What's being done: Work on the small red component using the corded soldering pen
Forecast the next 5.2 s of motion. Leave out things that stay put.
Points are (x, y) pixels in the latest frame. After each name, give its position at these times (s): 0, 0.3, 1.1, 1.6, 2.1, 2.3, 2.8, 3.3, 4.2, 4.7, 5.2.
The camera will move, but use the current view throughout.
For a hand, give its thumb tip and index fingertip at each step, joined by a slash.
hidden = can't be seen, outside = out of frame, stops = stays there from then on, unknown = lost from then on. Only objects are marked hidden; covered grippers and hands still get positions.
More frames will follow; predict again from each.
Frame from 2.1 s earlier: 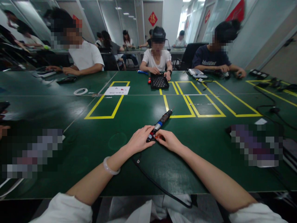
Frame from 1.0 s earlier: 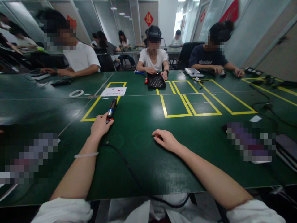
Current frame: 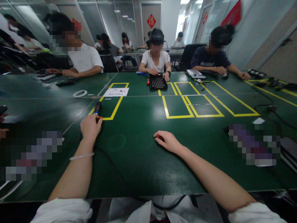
black and blue corded soldering pen: (97, 111) (97, 111) (97, 111) (97, 111) (97, 111) (97, 111) (97, 111) (96, 114) (128, 114) (153, 124) (156, 127)
small red component: (101, 118) (139, 125) (152, 137) stops
left hand: (103, 119)/(100, 119) (138, 127)/(139, 125) (151, 141)/(153, 137) (152, 140)/(154, 137) (152, 139)/(153, 138) (151, 139)/(153, 138) (132, 123)/(133, 119) (101, 124)/(93, 118) (130, 128)/(126, 118) (149, 141)/(153, 127) (151, 143)/(155, 129)

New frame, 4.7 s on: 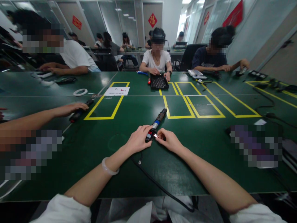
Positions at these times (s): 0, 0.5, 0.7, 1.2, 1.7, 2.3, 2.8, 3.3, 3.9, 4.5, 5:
black and blue corded soldering pen: (156, 125) (159, 127) (158, 127) (158, 126) (159, 126) (125, 111) (98, 111) stops
small red component: (155, 136) (154, 137) (155, 138) (157, 137) (155, 137) (121, 120) (99, 120) (120, 128) (156, 140) (154, 138) (155, 137)
left hand: (150, 141)/(155, 127) (152, 143)/(157, 129) (151, 143)/(157, 130) (155, 143)/(157, 129) (155, 138)/(156, 127) (123, 120)/(119, 113) (100, 120)/(92, 116) (99, 116)/(96, 117) (154, 142)/(157, 137) stops

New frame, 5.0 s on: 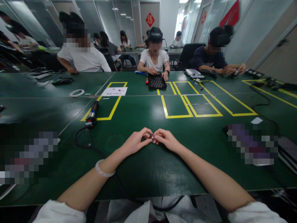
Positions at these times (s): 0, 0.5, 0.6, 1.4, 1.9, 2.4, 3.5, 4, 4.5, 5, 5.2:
black and blue corded soldering pen: (93, 114) (93, 114) (93, 114) (97, 114) (99, 113) (136, 117) (159, 126) (146, 117) (100, 112) (97, 112) (96, 114)
small red component: (153, 137) (152, 137) (152, 137) (152, 138) (151, 138) (151, 137) (153, 137) (141, 127) (101, 120) (98, 120) (110, 123)

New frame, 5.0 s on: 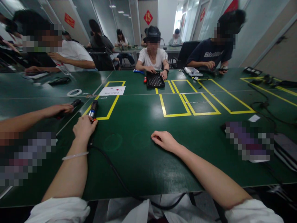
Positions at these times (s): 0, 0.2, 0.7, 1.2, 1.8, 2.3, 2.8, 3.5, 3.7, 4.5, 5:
black and blue corded soldering pen: (93, 111) (92, 113) (92, 113) (92, 113) (92, 113) (92, 113) (92, 113) (110, 114) (128, 116) (153, 127) (155, 125)
small red component: (95, 120) (107, 123) (145, 133) (150, 138) (150, 136) (149, 136) (149, 135) (149, 136) (149, 136) (151, 139) (151, 137)
left hand: (98, 120)/(91, 120) (96, 119)/(89, 120) (144, 135)/(148, 130) (149, 142)/(152, 132) (149, 139)/(151, 135) (149, 138)/(150, 136) (100, 122)/(91, 116) (113, 125)/(108, 117) (129, 130)/(127, 119) (149, 143)/(152, 129) (151, 139)/(154, 127)
right hand: (153, 139)/(152, 139) (153, 139)/(152, 139) (152, 140)/(148, 134) (150, 141)/(149, 139) (151, 136)/(152, 137) (150, 139)/(151, 136) (151, 137)/(152, 135) (150, 139)/(152, 136) (150, 139)/(152, 137) (151, 140)/(152, 140) (152, 137)/(151, 136)

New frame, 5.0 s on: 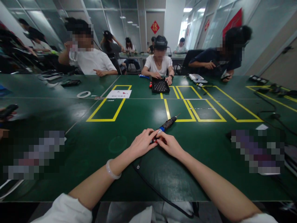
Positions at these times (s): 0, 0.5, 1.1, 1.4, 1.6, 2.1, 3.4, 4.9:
black and blue corded soldering pen: (162, 129) (128, 113) (101, 112) (100, 113) (100, 113) (100, 113) (100, 113) (129, 117)
small red component: (156, 141) (126, 123) (103, 122) (106, 121) (108, 121) (114, 119) (154, 140) (154, 141)
left hand: (157, 143)/(160, 131) (127, 123)/(124, 115) (105, 122)/(98, 120) (102, 121)/(98, 121) (101, 121)/(97, 121) (115, 117)/(115, 116) (154, 142)/(154, 141) (129, 130)/(127, 120)

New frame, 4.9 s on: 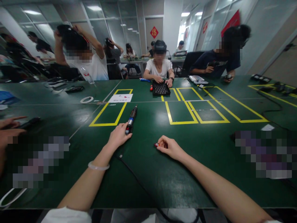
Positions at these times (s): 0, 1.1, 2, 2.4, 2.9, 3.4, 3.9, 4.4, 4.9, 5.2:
black and blue corded soldering pen: (131, 121) (162, 134) (146, 121) (111, 117) (103, 117) stops
small red component: (156, 145) (157, 145) (140, 132) (110, 126) (121, 127) (134, 128) (156, 146) (157, 145) stops
left hand: (131, 134)/(128, 123) (156, 151)/(160, 136) (142, 134)/(143, 123) (113, 126)/(108, 119) (106, 126)/(101, 125) (134, 128)/(135, 127) (156, 147)/(160, 137) (157, 147)/(157, 145) (157, 146)/(157, 144) (153, 140)/(155, 142)

